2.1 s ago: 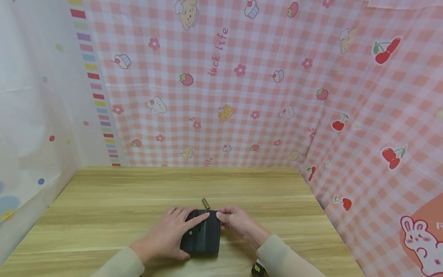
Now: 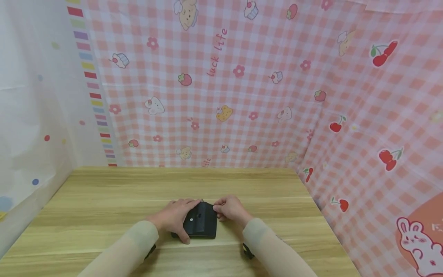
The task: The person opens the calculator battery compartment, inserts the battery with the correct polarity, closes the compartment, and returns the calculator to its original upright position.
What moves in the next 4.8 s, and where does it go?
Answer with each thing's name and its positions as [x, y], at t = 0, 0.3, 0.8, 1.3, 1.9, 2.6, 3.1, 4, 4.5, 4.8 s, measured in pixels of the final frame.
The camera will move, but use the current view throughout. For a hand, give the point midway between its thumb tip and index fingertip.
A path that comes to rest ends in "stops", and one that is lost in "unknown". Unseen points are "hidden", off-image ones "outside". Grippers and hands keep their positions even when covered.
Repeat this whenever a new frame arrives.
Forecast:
left hand: [197, 215] [197, 215] [191, 214] [186, 219] stops
right hand: [213, 205] [213, 205] [218, 199] [209, 208] [201, 221] stops

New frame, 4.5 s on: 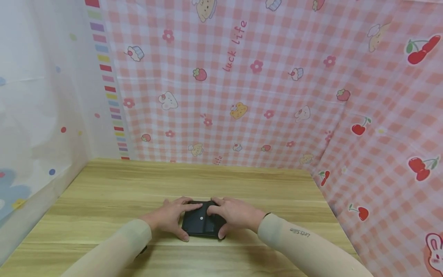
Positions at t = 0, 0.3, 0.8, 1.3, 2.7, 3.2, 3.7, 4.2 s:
small black battery cover: [213, 217] [213, 217] [213, 217] [213, 217] [214, 215] [215, 210] [255, 158] [282, 169]
right hand: [212, 222] [212, 221] [212, 221] [213, 221] [214, 214] [214, 204] [259, 154] [282, 164]

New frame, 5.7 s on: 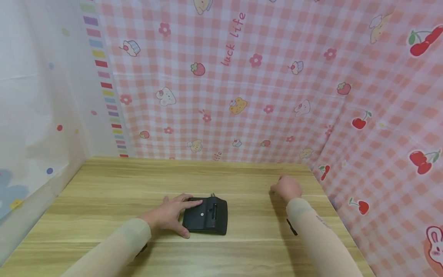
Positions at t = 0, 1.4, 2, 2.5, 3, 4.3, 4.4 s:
right hand: [273, 184] [259, 172] [239, 176] [219, 185] [213, 190] stops

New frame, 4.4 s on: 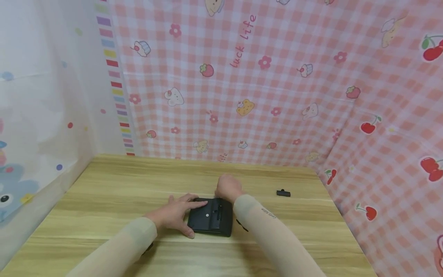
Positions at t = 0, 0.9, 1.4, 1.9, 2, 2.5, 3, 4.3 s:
gold and black battery: hidden [226, 190] [221, 204] [219, 210] stops
right hand: [218, 191] [224, 182] [219, 194] [220, 199] [222, 197] [220, 208] [218, 213] [218, 215]

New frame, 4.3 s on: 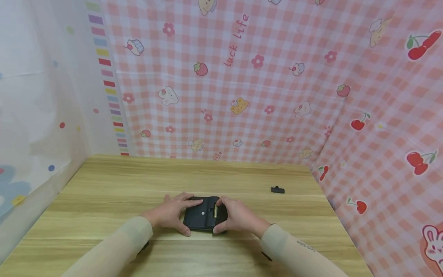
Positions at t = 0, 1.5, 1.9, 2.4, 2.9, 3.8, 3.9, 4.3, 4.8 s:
small black battery cover: [278, 190] [278, 190] [278, 190] [278, 190] hidden hidden hidden hidden [269, 183]
right hand: [213, 213] [223, 200] [256, 176] [271, 176] [271, 184] [270, 185] [270, 186] [270, 185] [262, 183]

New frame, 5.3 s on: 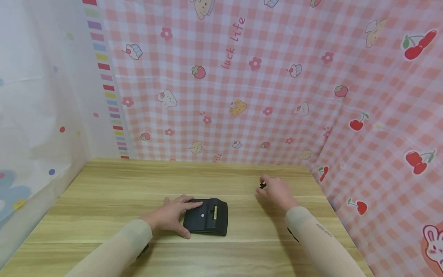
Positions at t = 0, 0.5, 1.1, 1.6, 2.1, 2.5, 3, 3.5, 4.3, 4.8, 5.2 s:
small black battery cover: [263, 185] [257, 186] [243, 195] [235, 201] [227, 207] [218, 211] stops
right hand: [256, 185] [251, 186] [241, 196] [233, 201] [225, 207] [217, 211] [215, 211] [212, 211] [212, 213] [218, 200] [229, 197]

